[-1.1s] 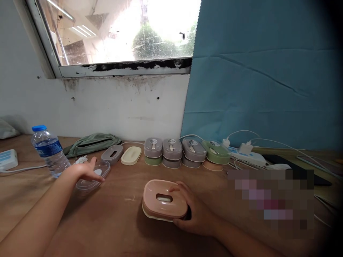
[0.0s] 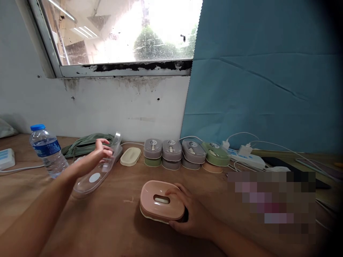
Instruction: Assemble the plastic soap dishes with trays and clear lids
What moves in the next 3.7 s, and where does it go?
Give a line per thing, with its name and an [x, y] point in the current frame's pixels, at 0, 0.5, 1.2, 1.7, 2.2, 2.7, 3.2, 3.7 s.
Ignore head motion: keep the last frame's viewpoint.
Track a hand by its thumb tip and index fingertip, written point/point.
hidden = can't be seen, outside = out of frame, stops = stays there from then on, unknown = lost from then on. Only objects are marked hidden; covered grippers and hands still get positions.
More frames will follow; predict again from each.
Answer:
clear lid with round sticker: [111, 153] [135, 170] [153, 191] [163, 193] [161, 198] stops
cream soap dish tray: [131, 156] [131, 156] [131, 156] [131, 156] [126, 171] [109, 207] stops
left hand: [110, 150]/[110, 144] [117, 161]/[147, 166] [155, 225]/[156, 170] [139, 175]/[139, 157] [126, 178]/[126, 174] [129, 190]/[126, 183] [149, 209]/[152, 186] [146, 211]/[150, 186]
right hand: [175, 225]/[167, 196] [176, 223]/[170, 189] [177, 242]/[176, 190] [174, 218]/[173, 185] [172, 222]/[168, 190] [170, 220]/[167, 189] [171, 223]/[167, 189] [173, 227]/[165, 189]

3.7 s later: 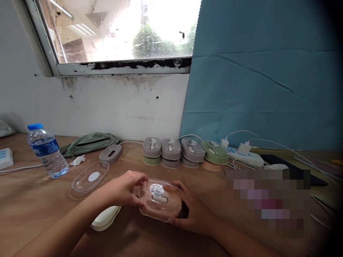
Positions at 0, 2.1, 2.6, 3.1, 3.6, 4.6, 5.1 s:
pink slotted soap dish insert: [160, 201] [131, 159] [135, 152] stops
clear lid with round sticker: [160, 196] [130, 154] [135, 148] stops
gray slotted soap dish insert: [111, 153] [111, 153] [111, 153] [111, 153] [112, 154] [125, 142] [171, 208]
left hand: [145, 209]/[149, 184] [133, 157]/[125, 153] [136, 153]/[134, 149] [135, 153]/[130, 141] [109, 160]/[105, 155] [112, 143]/[108, 137] [159, 206]/[158, 195]
right hand: [172, 225]/[164, 187] [180, 220]/[171, 188] [180, 223]/[170, 221] [178, 220]/[179, 222] [179, 220]/[179, 222] [180, 207]/[177, 188] [189, 224]/[177, 202]

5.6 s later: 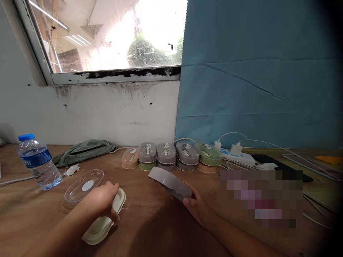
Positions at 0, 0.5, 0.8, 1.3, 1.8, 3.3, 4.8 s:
cream soap dish tray: [105, 216] [164, 212] [173, 212] [165, 206] [166, 201] [161, 206] [161, 206]
gray slotted soap dish insert: [170, 183] [178, 176] [175, 184] [167, 191] [166, 193] [161, 203] [161, 203]
clear lid with round sticker: [85, 186] [85, 186] [85, 186] [85, 186] [85, 186] [119, 193] [168, 192]
left hand: [117, 220]/[120, 190] [158, 238]/[172, 209] [159, 230]/[161, 190] [156, 217]/[149, 180] [153, 208]/[152, 180] [102, 195]/[119, 152] [134, 177]/[134, 170]
right hand: [185, 201]/[180, 193] [189, 194]/[186, 185] [184, 203]/[186, 188] [174, 208]/[177, 192] [177, 216]/[171, 193] [177, 227]/[165, 188] [173, 213]/[177, 177]

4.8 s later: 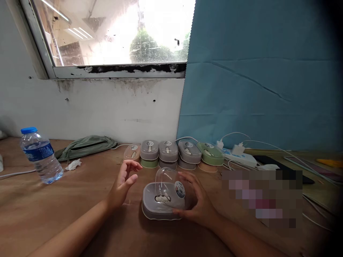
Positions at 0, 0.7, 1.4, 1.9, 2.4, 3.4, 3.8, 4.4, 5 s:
cream soap dish tray: [163, 203] [161, 202] [159, 203] [159, 204] [160, 206] [163, 212] [170, 209] [124, 141] hidden
gray slotted soap dish insert: [163, 200] [161, 199] [159, 201] [159, 202] [161, 204] [163, 210] [170, 207] [123, 141] [132, 148]
clear lid with round sticker: [171, 190] [161, 196] [160, 196] [160, 198] [161, 200] [164, 205] [169, 200] [122, 137] [132, 144]
left hand: [137, 173]/[137, 167] [149, 210]/[152, 184] [144, 211]/[147, 185] [145, 214]/[150, 191] [145, 220]/[155, 197] [144, 250]/[160, 190] [150, 217]/[158, 186] [117, 150]/[118, 135] [129, 152]/[135, 143]
right hand: [175, 210]/[179, 175] [169, 221]/[165, 184] [172, 228]/[164, 187] [175, 223]/[165, 187] [179, 231]/[167, 192] [184, 236]/[171, 196] [195, 208]/[175, 188] [190, 194]/[174, 198] [175, 193]/[182, 197]

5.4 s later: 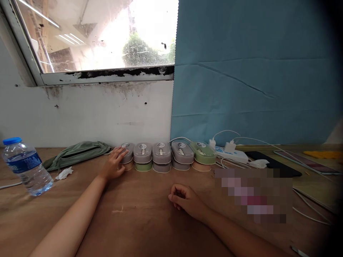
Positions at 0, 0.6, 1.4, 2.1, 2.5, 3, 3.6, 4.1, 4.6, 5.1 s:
cream soap dish tray: hidden hidden hidden hidden hidden hidden hidden [106, 170] [151, 202] [176, 247]
gray slotted soap dish insert: [125, 153] [124, 153] [124, 153] [124, 153] [124, 153] [126, 154] [119, 152] [111, 165] [152, 191] [175, 228]
clear lid with round sticker: [126, 149] [124, 150] [124, 150] [124, 150] [124, 150] [126, 151] [119, 148] [105, 164] [148, 194] [159, 232]
left hand: [123, 164]/[130, 151] [134, 173]/[136, 169] [150, 195]/[148, 194] [141, 186]/[140, 184] [126, 169]/[125, 157] [130, 161]/[119, 148] [124, 158]/[113, 150] [109, 178]/[93, 171] [145, 224]/[133, 198] [152, 256]/[142, 229]
right hand: [168, 195]/[175, 199] [175, 191]/[178, 195] [174, 190]/[178, 195] [175, 192]/[178, 196] [175, 192]/[178, 196] [176, 193]/[178, 196] [178, 195]/[181, 200] [178, 199]/[181, 205] [174, 237]/[173, 213] outside/[172, 222]

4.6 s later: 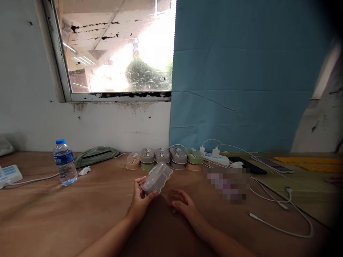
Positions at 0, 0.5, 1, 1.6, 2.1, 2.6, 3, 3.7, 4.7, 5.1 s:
cream soap dish tray: [158, 180] [173, 202] [177, 200] [177, 200] [175, 201] stops
gray slotted soap dish insert: [157, 179] [173, 200] [176, 199] [176, 200] [175, 200] [176, 200] [175, 201] [173, 201] [116, 152] [118, 157]
clear lid with round sticker: [155, 176] [164, 194] [140, 180] [136, 184] [121, 184] [107, 179] [106, 177] [109, 180] stops
left hand: [155, 190]/[145, 179] [160, 203]/[153, 195] [143, 185]/[133, 176] [126, 175]/[127, 183] [115, 178]/[112, 178] [113, 185]/[110, 185] [111, 184]/[110, 184] [171, 226]/[171, 202] [119, 156]/[117, 154] [121, 162]/[120, 159]
right hand: [172, 201]/[172, 190] [175, 205]/[171, 192] [184, 195]/[172, 194] [184, 194]/[173, 195] [182, 195]/[172, 195] [183, 195]/[171, 192] [183, 195]/[173, 193] [175, 202]/[170, 195] stops

